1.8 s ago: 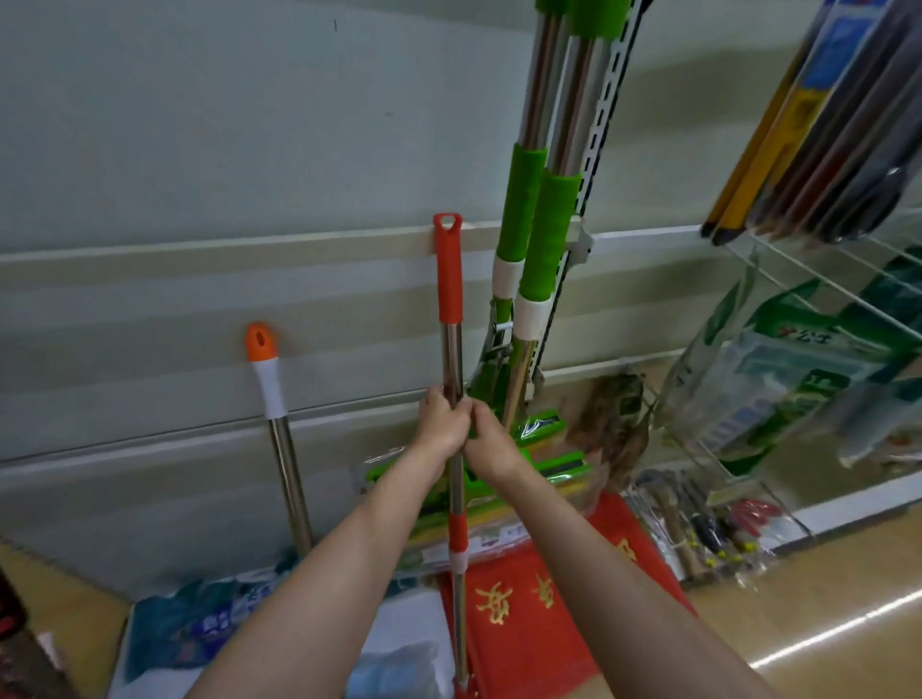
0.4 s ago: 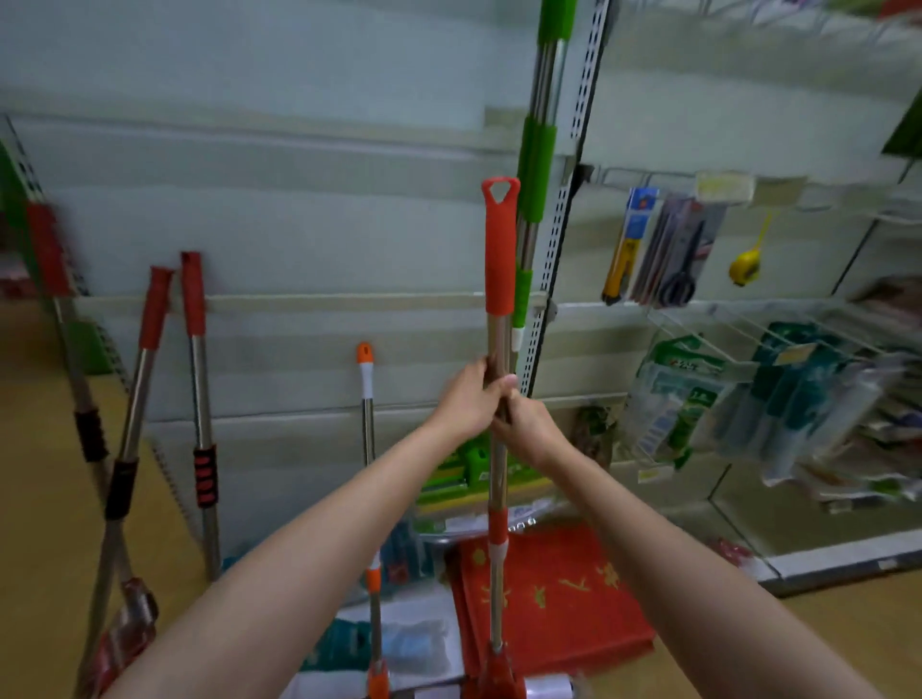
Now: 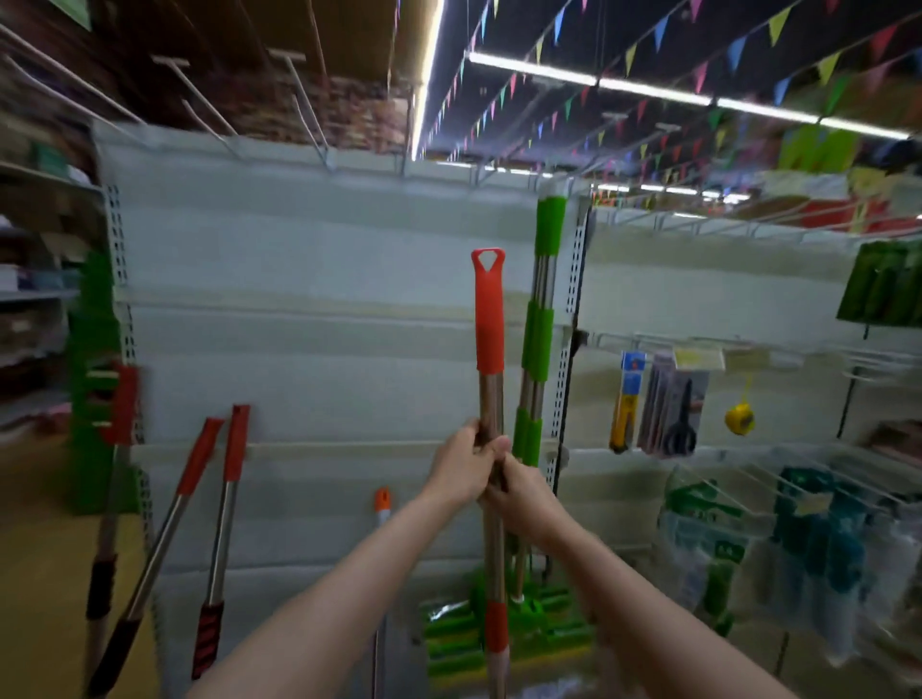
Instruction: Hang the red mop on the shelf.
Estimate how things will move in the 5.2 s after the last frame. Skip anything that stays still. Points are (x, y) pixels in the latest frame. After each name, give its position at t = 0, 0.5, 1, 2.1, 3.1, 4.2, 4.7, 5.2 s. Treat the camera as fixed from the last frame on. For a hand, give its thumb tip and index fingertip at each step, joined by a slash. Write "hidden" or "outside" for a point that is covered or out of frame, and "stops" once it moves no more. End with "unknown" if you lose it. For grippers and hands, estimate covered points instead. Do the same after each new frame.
bright red mop with red and white collar: (496, 623) (470, 503) (415, 471) (398, 437) (410, 424) (473, 423) (451, 428) (410, 439)
mop with orange and white handle: (379, 649) (379, 649) (379, 649) (379, 649) (379, 649) (379, 659) outside outside
left hand: (507, 437)/(503, 438) (466, 297)/(468, 312) (431, 255)/(429, 273) (411, 266)/(404, 274) (385, 413)/(393, 417) (396, 518)/(378, 518) (362, 563)/(355, 553) (390, 641)/(377, 629)
right hand: (472, 481)/(479, 469) (444, 343)/(451, 350) (405, 299)/(405, 314) (388, 298)/(391, 298) (388, 425)/(409, 416) (434, 472)/(440, 461) (429, 476)/(437, 463) (400, 537)/(409, 531)

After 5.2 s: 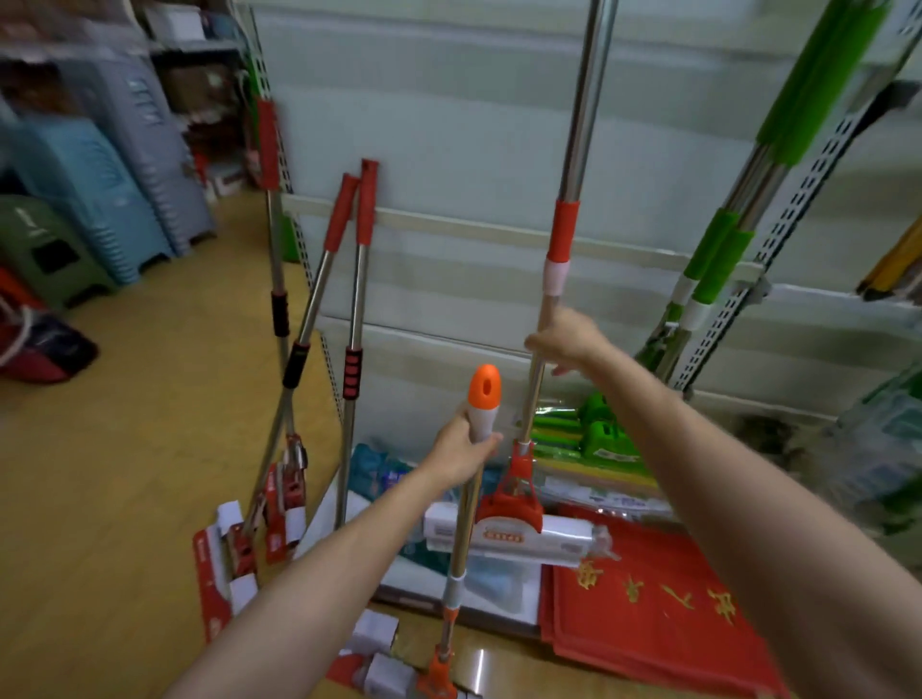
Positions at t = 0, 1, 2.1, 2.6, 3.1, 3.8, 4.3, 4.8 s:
bright red mop with red and white collar: (562, 233) (549, 187) stops
mop with orange and white handle: (461, 548) (478, 429) (573, 47) (575, 66) (577, 88) (577, 95) (578, 73) (582, 69)
left hand: (500, 437)/(490, 421) (575, 138)/(544, 132) outside (615, 9)/outside outside (610, 22)/(598, 11) outside outside
right hand: (529, 343)/(540, 339) (546, 104)/(562, 100) outside outside outside outside outside outside

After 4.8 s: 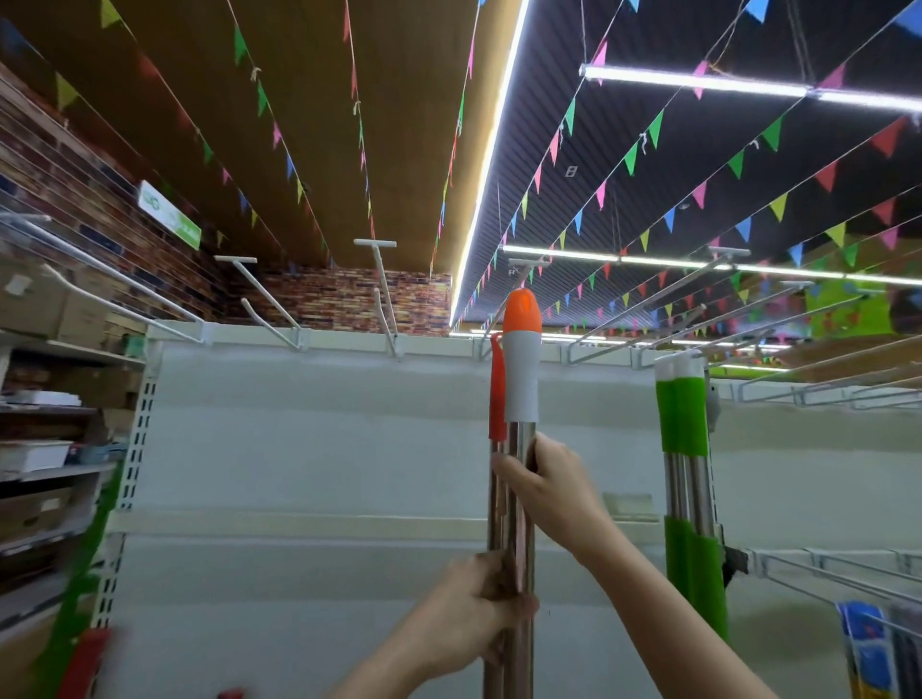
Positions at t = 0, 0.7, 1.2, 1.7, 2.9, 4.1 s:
mop with orange and white handle: (520, 656) outside (518, 677) stops
left hand: (532, 595)/(532, 583) (513, 582)/(505, 583) (482, 676)/(487, 670) outside outside outside/(223, 669)
right hand: (500, 456)/(517, 473) (481, 471)/(495, 482) (503, 643)/(514, 625) outside outside (174, 561)/(220, 574)

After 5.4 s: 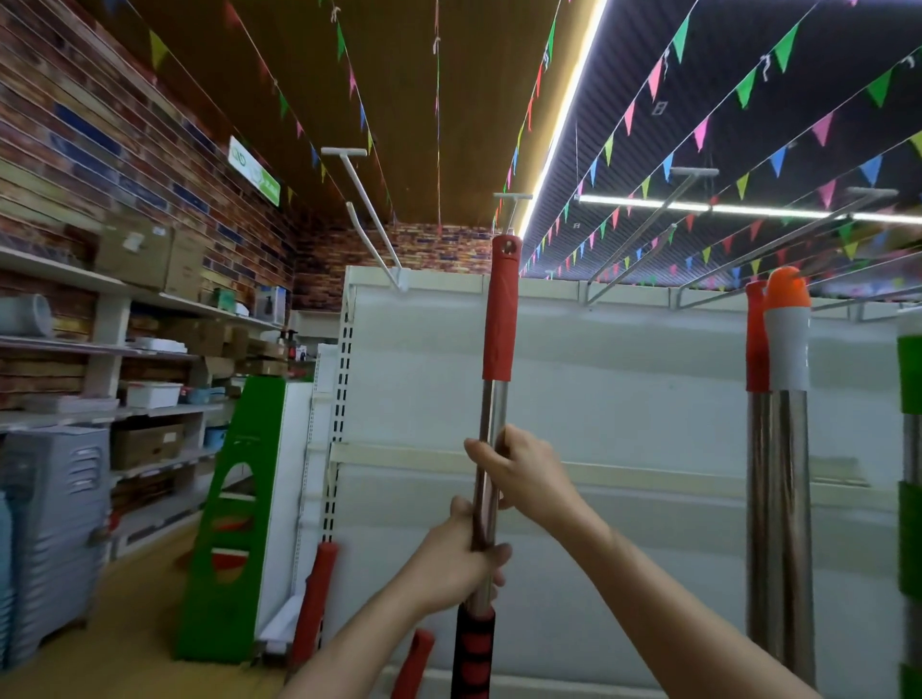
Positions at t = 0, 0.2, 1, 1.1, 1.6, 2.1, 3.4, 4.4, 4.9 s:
dark red mop with black foam grip: (473, 653) (475, 645) (470, 619) stops
dark red mop with black foam grip: (412, 669) (412, 669) (412, 669) (412, 669) outside outside (523, 574) (491, 650) (500, 665)
left hand: (509, 538)/(500, 511) (502, 541)/(488, 524) outside/(376, 698) outside outside outside (527, 538)/(520, 533) (512, 517)/(495, 510) (503, 515)/(494, 526)
right hand: (466, 437)/(486, 460) (466, 449)/(487, 470) (433, 627)/(429, 631) outside outside outside (504, 415)/(511, 399) (483, 400)/(487, 392) (487, 406)/(503, 393)

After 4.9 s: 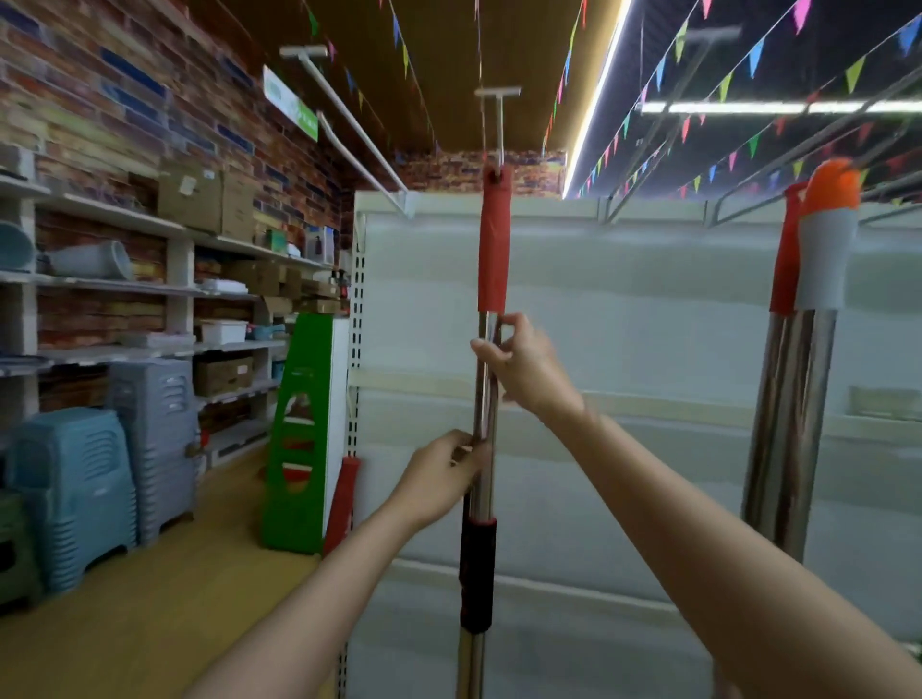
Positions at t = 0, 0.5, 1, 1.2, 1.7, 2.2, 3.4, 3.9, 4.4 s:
dark red mop with black foam grip: (478, 574) (448, 556) stops
dark red mop with black foam grip: (340, 519) outside (243, 697) outside outside outside (446, 520) (441, 530) (454, 524)
left hand: (490, 443)/(484, 454) (324, 574)/(326, 566) (337, 548)/(340, 530) (321, 559)/(330, 536) (256, 488)/(266, 456) (326, 439)/(318, 423) (504, 304)/(505, 318) (493, 285)/(492, 295) (497, 286)/(496, 300)
right hand: (474, 338)/(496, 326) (385, 555)/(379, 539) (338, 601)/(355, 586) (328, 608)/(355, 587) (181, 572)/(242, 535) (270, 545)/(321, 514) (475, 387)/(480, 352) (460, 359)/(469, 323) (469, 360)/(476, 333)

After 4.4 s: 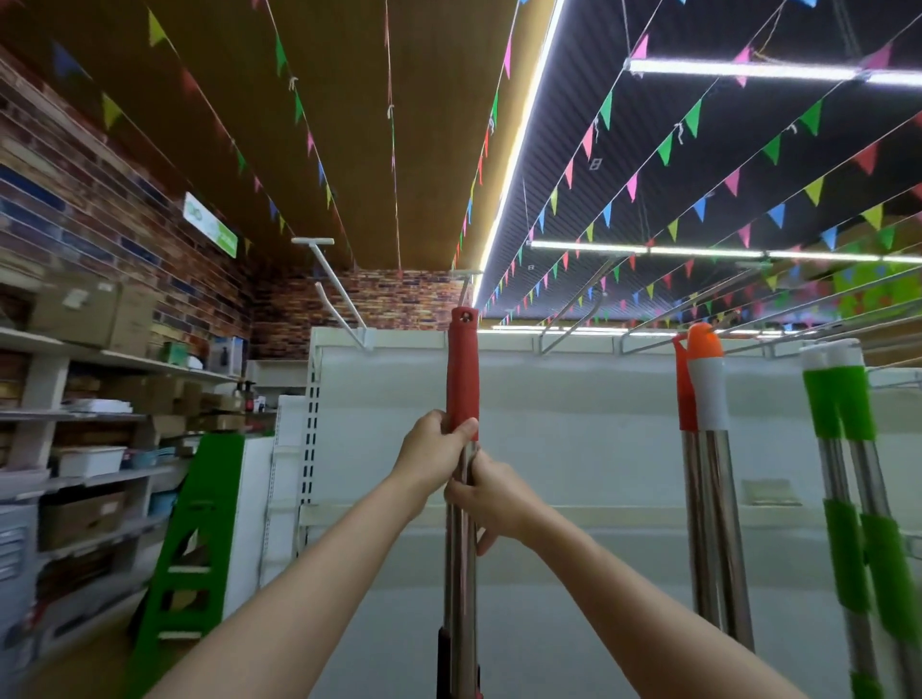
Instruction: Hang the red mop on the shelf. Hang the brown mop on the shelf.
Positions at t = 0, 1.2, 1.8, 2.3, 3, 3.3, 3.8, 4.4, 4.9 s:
dark red mop with black foam grip: (464, 670) outside outside hidden hidden hidden hidden hidden hidden
left hand: (473, 416)/(471, 428) (481, 578)/(467, 582) outside/(654, 670) unknown
right hand: (450, 486)/(450, 457) (479, 637)/(484, 572) outside/(640, 636) unknown

